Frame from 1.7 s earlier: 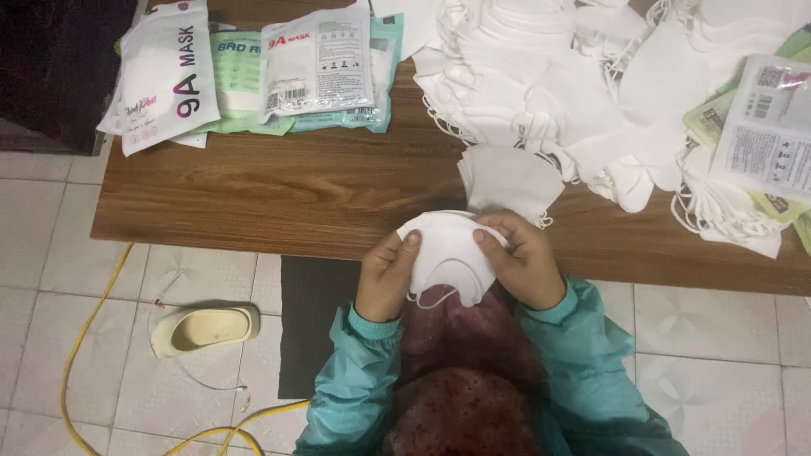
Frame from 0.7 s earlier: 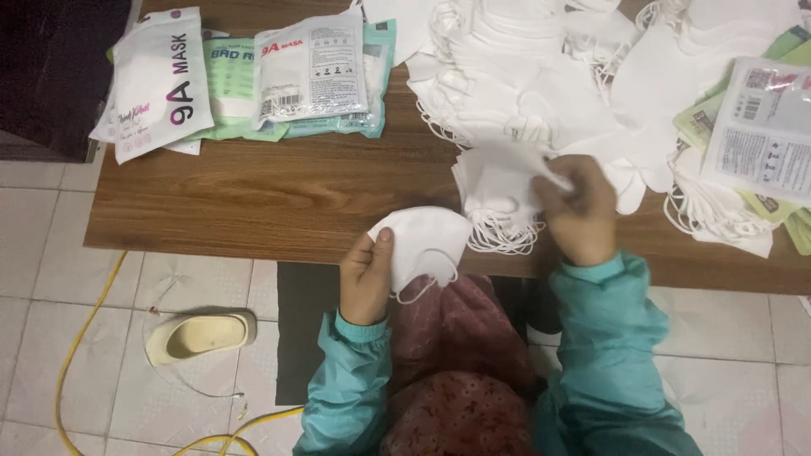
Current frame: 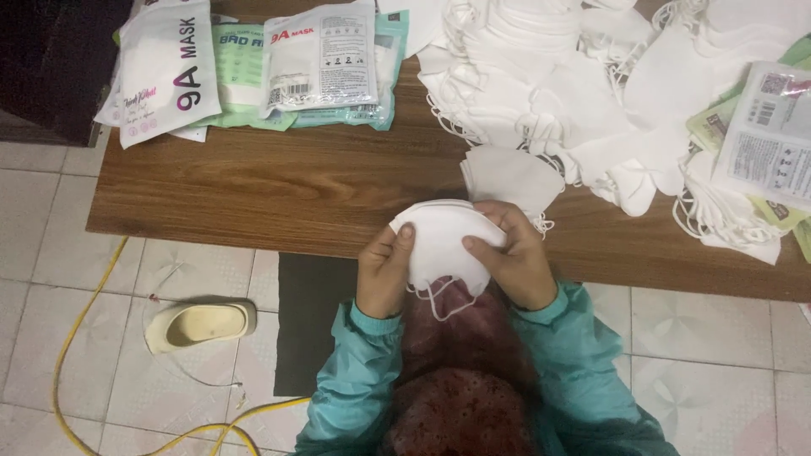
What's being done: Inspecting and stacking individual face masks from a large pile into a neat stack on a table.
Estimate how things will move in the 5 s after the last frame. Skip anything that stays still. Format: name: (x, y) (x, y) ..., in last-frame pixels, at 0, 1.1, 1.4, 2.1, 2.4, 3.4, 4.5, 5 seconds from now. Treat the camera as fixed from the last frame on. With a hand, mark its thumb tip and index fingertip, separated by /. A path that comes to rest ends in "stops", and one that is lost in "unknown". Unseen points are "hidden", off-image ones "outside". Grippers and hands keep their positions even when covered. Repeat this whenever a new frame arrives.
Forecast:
white folded mask: (513, 179) (507, 175) (506, 174) (458, 235) (445, 245) hidden hidden hidden
white folded mask: hidden hidden hidden (514, 177) (514, 177) (505, 176) (449, 245) (442, 242)
right hand: (457, 241)/(471, 205) (519, 195)/(543, 149) (520, 192)/(545, 153) (486, 225)/(492, 218) (467, 230)/(471, 222) (519, 190)/(546, 160) (475, 234)/(486, 227) (475, 231)/(487, 221)

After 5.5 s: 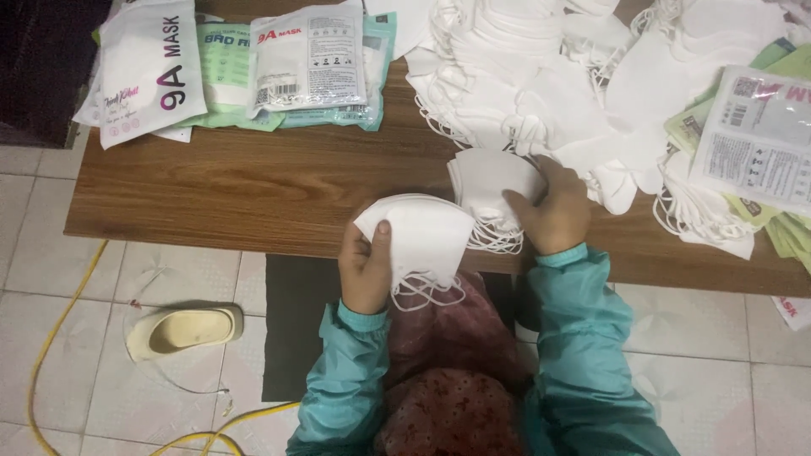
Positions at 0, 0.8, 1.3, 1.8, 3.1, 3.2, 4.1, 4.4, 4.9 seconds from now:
stack of white folded masks: (418, 236) (429, 237) (428, 238) (425, 239) (464, 216) (465, 216) (466, 216) (463, 217) (461, 222)
small pile of white masks: (489, 184) (489, 184) (489, 184) (489, 189) (568, 172) (561, 172) (551, 175) stops
white folded mask: (495, 180) (448, 237) (436, 239) hidden hidden hidden hidden hidden hidden
white folded mask: hidden hidden hidden hidden hidden hidden (557, 174) (559, 196) (470, 223)
left hand: (382, 222)/(376, 205) (404, 229)/(398, 213) (391, 223)/(394, 211) (393, 227)/(394, 214) (437, 199)/(439, 191) (438, 200)/(439, 191) (440, 201)/(441, 192) (440, 201)/(439, 193) (426, 203)/(438, 201)
right hand: (509, 196)/(538, 158) (491, 220)/(494, 211) (508, 193)/(533, 172) (487, 206)/(520, 174) (555, 185)/(589, 165) (552, 192)/(584, 170) (596, 184)/(610, 177) (607, 196)/(620, 188) (498, 207)/(503, 199)

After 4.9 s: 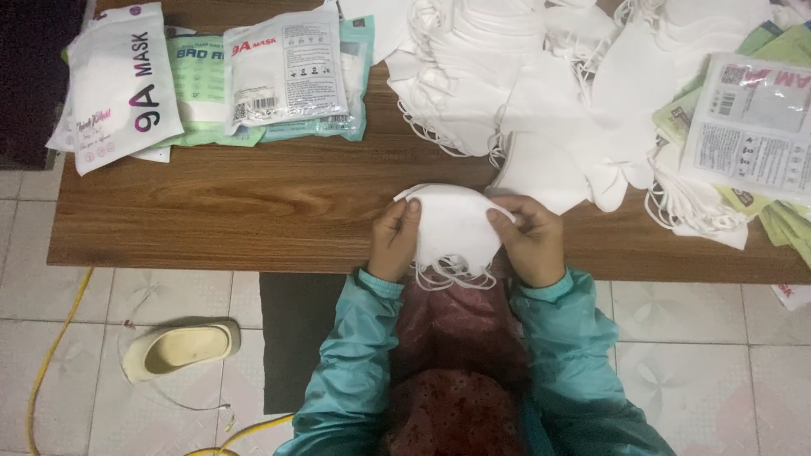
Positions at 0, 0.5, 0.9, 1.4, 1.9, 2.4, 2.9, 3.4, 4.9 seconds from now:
white folded mask: (542, 172) (536, 169) (544, 175) (466, 225) hidden hidden hidden hidden hidden
white folded mask: hidden hidden hidden (540, 169) (540, 169) (535, 165) (533, 166) (538, 166) (454, 223)
right hand: (484, 207)/(489, 199) (543, 193)/(575, 166) (561, 186)/(580, 178) (476, 229)/(487, 214) (486, 205)/(499, 185) (538, 192)/(558, 172) (539, 192)/(562, 171) (568, 185)/(568, 177) (536, 198)/(569, 165)

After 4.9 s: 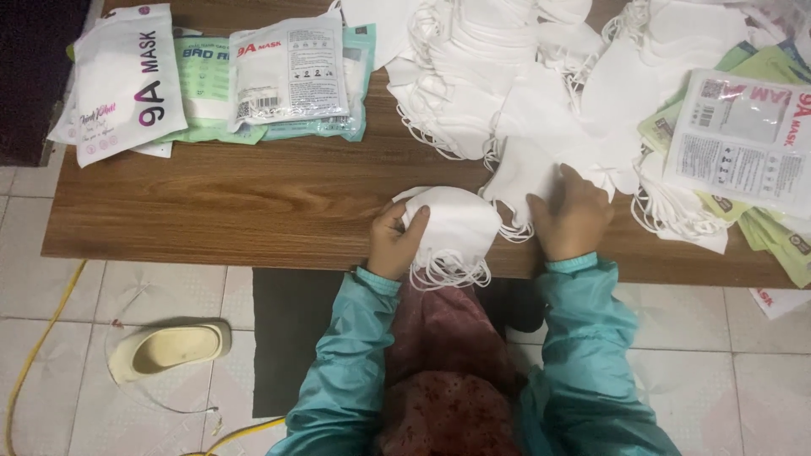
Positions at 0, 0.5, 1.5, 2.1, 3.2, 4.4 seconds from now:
white folded mask: (526, 171) (523, 174) (457, 224) hidden hidden hidden
white folded mask: hidden hidden (534, 176) (526, 172) (455, 227) hidden
white folded mask: hidden hidden hidden hidden (529, 173) (486, 227)
right hand: (531, 202)/(562, 170) (535, 200)/(557, 185) (459, 231)/(472, 202) (530, 201)/(561, 167) (474, 212)/(479, 203) (501, 219)/(510, 198)

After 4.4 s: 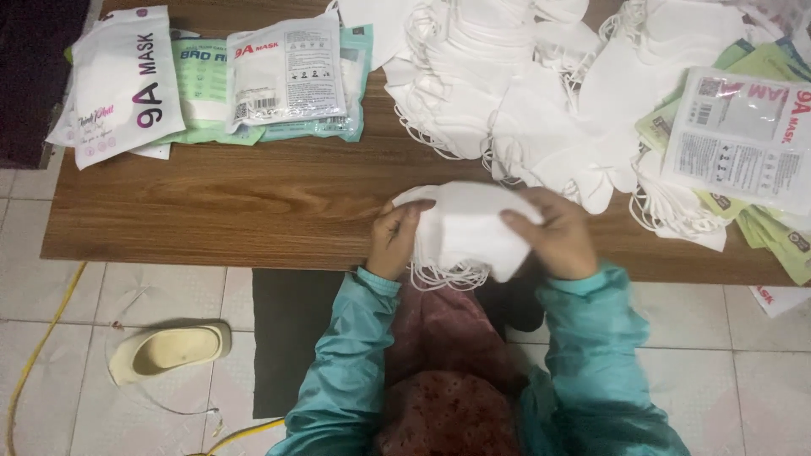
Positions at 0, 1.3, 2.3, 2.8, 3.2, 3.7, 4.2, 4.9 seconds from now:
white folded mask: (485, 227) (460, 224) hidden hidden hidden hidden hidden hidden
white folded mask: hidden (553, 185) (447, 230) (454, 221) (456, 213) hidden hidden hidden
white folded mask: hidden hidden hidden hidden (565, 153) (571, 168) (443, 225) (446, 231)
left hand: (415, 206)/(433, 205) (422, 212)/(420, 202) (407, 204)/(426, 212) (410, 206)/(421, 216) (409, 202)/(420, 209) (416, 207)/(416, 202) (413, 208)/(419, 206) (409, 209)/(421, 210)
right hand: (501, 219)/(509, 198) (578, 161)/(580, 150) (433, 202)/(431, 195) (467, 195)/(466, 181) (571, 158)/(597, 138) (607, 154)/(617, 127) (429, 209)/(425, 202) (439, 201)/(430, 201)

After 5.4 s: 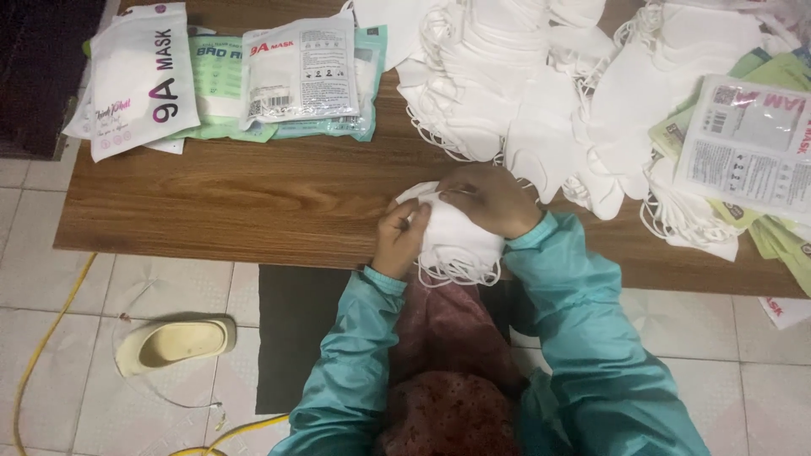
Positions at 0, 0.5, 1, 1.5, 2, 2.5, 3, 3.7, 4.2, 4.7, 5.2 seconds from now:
white folded mask: (539, 149) (532, 151) (529, 155) (530, 170) (560, 167) (471, 210) (475, 211) (471, 220) hidden hidden hidden
white folded mask: hidden hidden hidden hidden hidden (558, 132) (558, 132) (558, 132) (559, 105) (558, 116) (515, 169)
right hand: (443, 196)/(441, 188) (549, 164)/(564, 139) (552, 164)/(553, 159) (535, 195)/(578, 176) (569, 194)/(593, 168) (465, 241)/(445, 225) (464, 239)/(453, 215) (505, 156)/(527, 131) (494, 165)/(534, 114) (536, 164)/(532, 138) (530, 207)/(535, 197)

